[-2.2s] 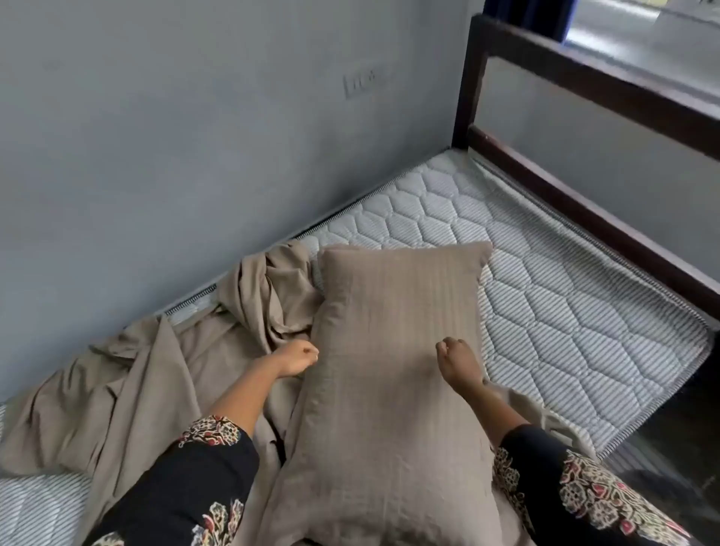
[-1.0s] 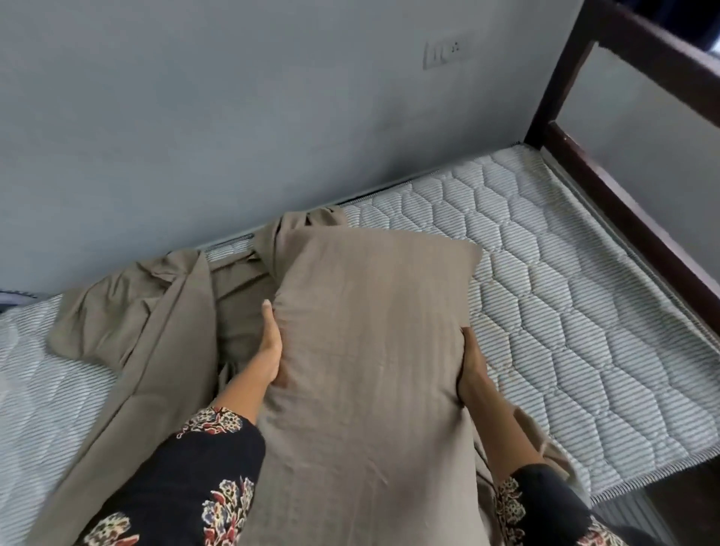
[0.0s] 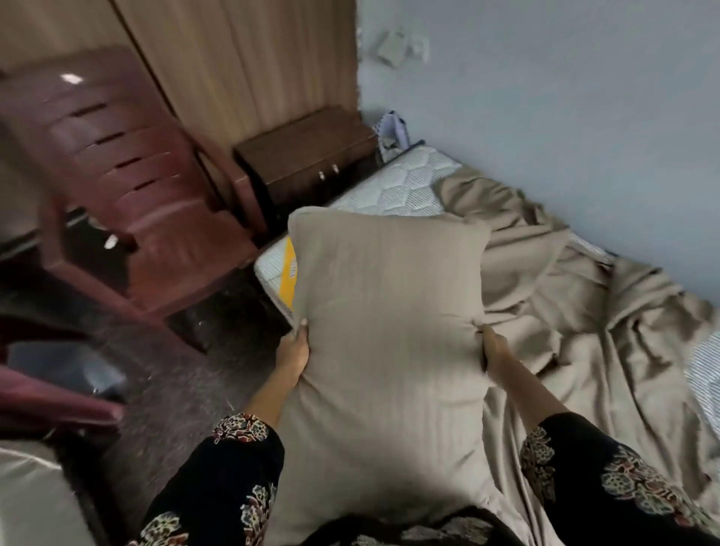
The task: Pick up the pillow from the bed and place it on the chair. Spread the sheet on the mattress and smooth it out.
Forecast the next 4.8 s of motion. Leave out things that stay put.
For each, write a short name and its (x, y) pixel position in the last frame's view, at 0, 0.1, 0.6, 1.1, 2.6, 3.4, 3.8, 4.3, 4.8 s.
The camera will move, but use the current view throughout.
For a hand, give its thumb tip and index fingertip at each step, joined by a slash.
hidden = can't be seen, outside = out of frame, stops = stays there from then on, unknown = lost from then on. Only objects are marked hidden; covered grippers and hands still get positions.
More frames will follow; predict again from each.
beige pillow: (388, 366) (364, 352) (277, 281) (203, 247) (130, 162) (130, 162) (130, 162) hidden hidden
left hand: (304, 318)/(306, 330) (277, 314)/(284, 331) (183, 256)/(189, 274) (100, 235)/(115, 254) (113, 195)/(118, 201) (224, 215)/(232, 222) (331, 274)/(329, 281) (482, 385)/(481, 395) (592, 442)/(594, 457)
right hand: (472, 323)/(470, 338) (441, 308)/(436, 322) (334, 237)/(340, 247) (258, 210)/(255, 215) (175, 142)/(177, 146) (274, 212)/(271, 213) (379, 314)/(374, 312) (546, 471)/(542, 467) outside

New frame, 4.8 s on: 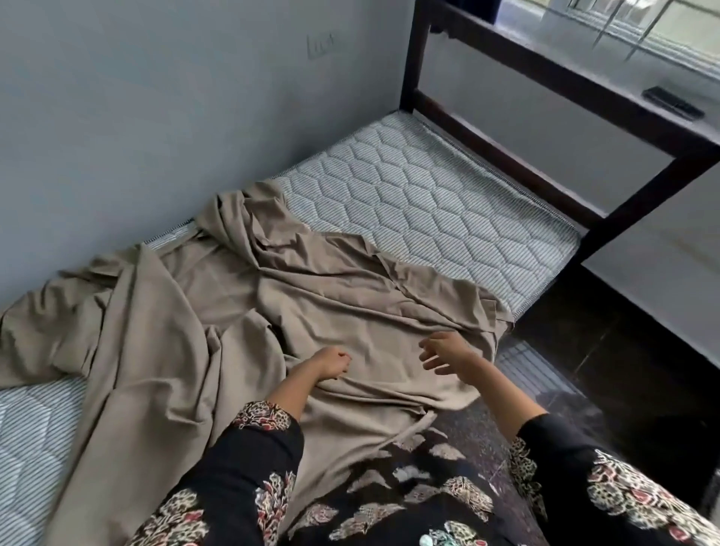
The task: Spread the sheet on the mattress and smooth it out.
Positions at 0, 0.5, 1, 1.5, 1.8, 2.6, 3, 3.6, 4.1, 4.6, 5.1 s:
beige bed sheet: (248, 338) (248, 338) (255, 344) (262, 337) (254, 336) (255, 336) (260, 330) (257, 328) (269, 332) (281, 333) (281, 335)
left hand: (341, 359)/(351, 367) (375, 320)/(379, 325) (399, 322)/(403, 326) (407, 240)/(389, 192) (385, 202)/(387, 217) (399, 215)/(390, 236) (354, 283)/(353, 294) (386, 239)/(382, 234) (277, 248)/(273, 258) (377, 188)/(374, 189) (314, 263)/(311, 264)
right hand: (426, 348)/(421, 349) (463, 321)/(461, 327) (469, 307)/(470, 311) (416, 203)/(415, 211) (408, 189)/(404, 195) (426, 202)/(414, 203) (484, 121)/(489, 106) (415, 190)/(425, 198) (456, 148)/(461, 162) (394, 172)/(409, 179) (453, 113)/(461, 129)

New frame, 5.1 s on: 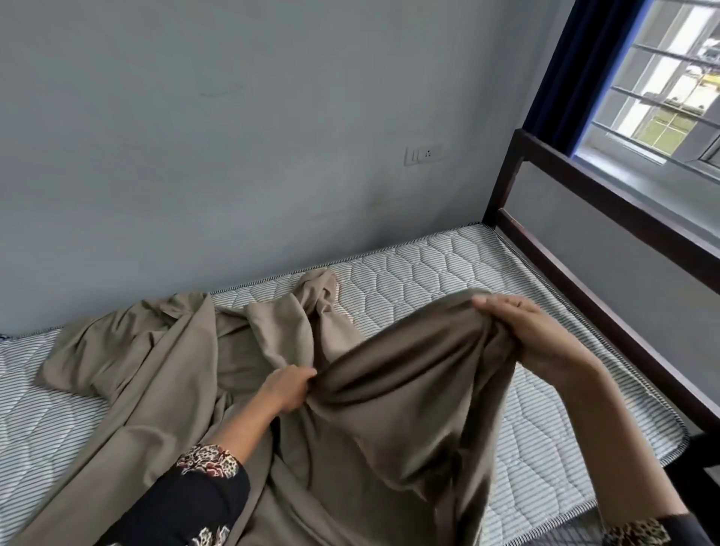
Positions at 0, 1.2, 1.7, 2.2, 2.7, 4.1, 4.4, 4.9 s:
beige bed sheet: (281, 428) (282, 427) (253, 397) (371, 408) (506, 358) (457, 394) (457, 396) (480, 399)
left hand: (314, 381)/(315, 379) (274, 408)/(263, 402) (414, 346)/(404, 313) (441, 308)/(429, 298) (520, 252)/(530, 214) (546, 515)/(545, 507) (559, 476)/(550, 495) outside
right hand: (468, 297)/(472, 318) (515, 281)/(510, 298) (433, 307)/(416, 322) (615, 442)/(615, 448) (693, 412)/(703, 420) (667, 438)/(662, 444) (636, 422)/(642, 421) (679, 416)/(669, 415)

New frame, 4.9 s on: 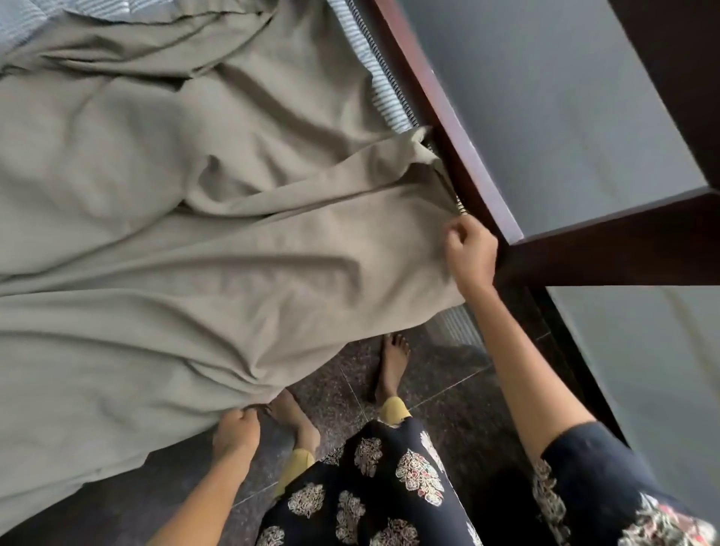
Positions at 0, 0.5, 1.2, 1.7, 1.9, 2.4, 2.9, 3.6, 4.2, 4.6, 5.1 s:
beige bed sheet: (191, 236) (192, 257) (232, 265) (228, 303) (228, 303) (233, 283) (228, 275) (231, 284) (221, 275) (220, 253) (197, 208)
left hand: (243, 411)/(240, 415) (244, 501)/(238, 512) (253, 401)/(258, 398) (290, 444)/(288, 441) (307, 428)/(309, 426) (332, 343)/(337, 341) (299, 371)/(310, 370) (299, 370)/(310, 375) (250, 366)/(215, 356) (347, 300)/(327, 266) (360, 294)/(304, 243)
right hand: (455, 235)/(446, 232) (438, 319)/(447, 312) (493, 305)/(503, 311) (489, 353)/(493, 336) (491, 343)/(480, 333) (460, 264)/(455, 271) (454, 294)/(462, 299) (489, 275)/(493, 273) (455, 269)/(471, 244) (448, 266)/(473, 211) (444, 230)/(463, 235)

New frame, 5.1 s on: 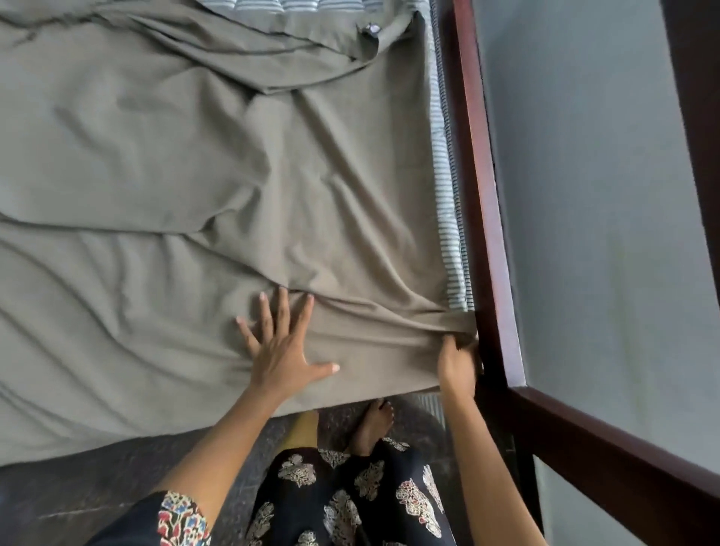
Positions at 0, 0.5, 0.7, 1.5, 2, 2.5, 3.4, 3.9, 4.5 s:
beige bed sheet: (214, 225) (212, 203) (216, 197) (235, 201) (237, 175) (255, 174) (231, 72) (237, 68) (234, 66)
left hand: (341, 368)/(306, 292) (216, 222)/(189, 203) (215, 202)/(213, 203) (228, 150)/(222, 134) (234, 61)/(230, 71) (298, 94)/(274, 59) (293, 110)/(286, 71) stops
right hand: (448, 336)/(466, 344) (407, 252)/(419, 247) (458, 223)/(456, 214) (367, 208)/(411, 181) (421, 72)/(422, 68) (398, 103)/(422, 86) outside outside outside

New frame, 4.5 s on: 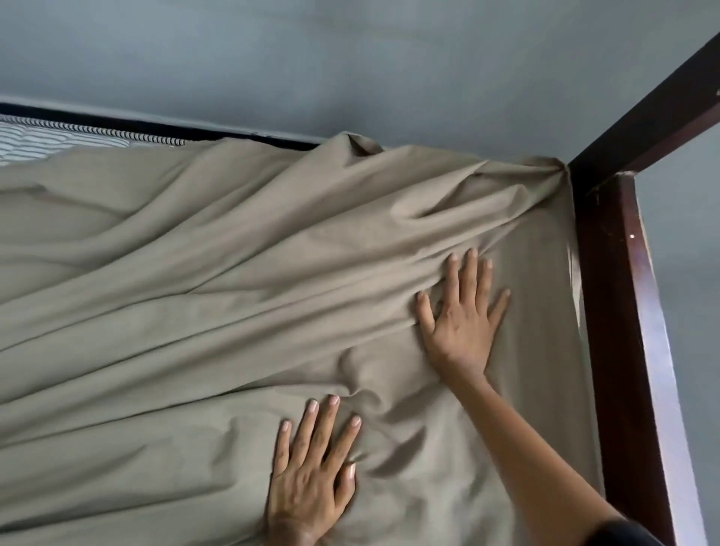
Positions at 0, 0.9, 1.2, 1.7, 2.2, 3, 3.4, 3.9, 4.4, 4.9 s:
beige bed sheet: (281, 349) (299, 318) (318, 328) (324, 321) (303, 354) (255, 541) outside outside outside outside
left hand: (348, 454)/(352, 404) (284, 143)/(272, 98) (324, 147)/(322, 155) (360, 336)/(347, 295) (355, 362)/(350, 315) outside outside outside outside outside
right hand: (422, 296)/(452, 260) (428, 298)/(472, 271) (428, 295)/(471, 268) (426, 297)/(466, 268) (488, 299)/(521, 268) outside outside outside outside outside

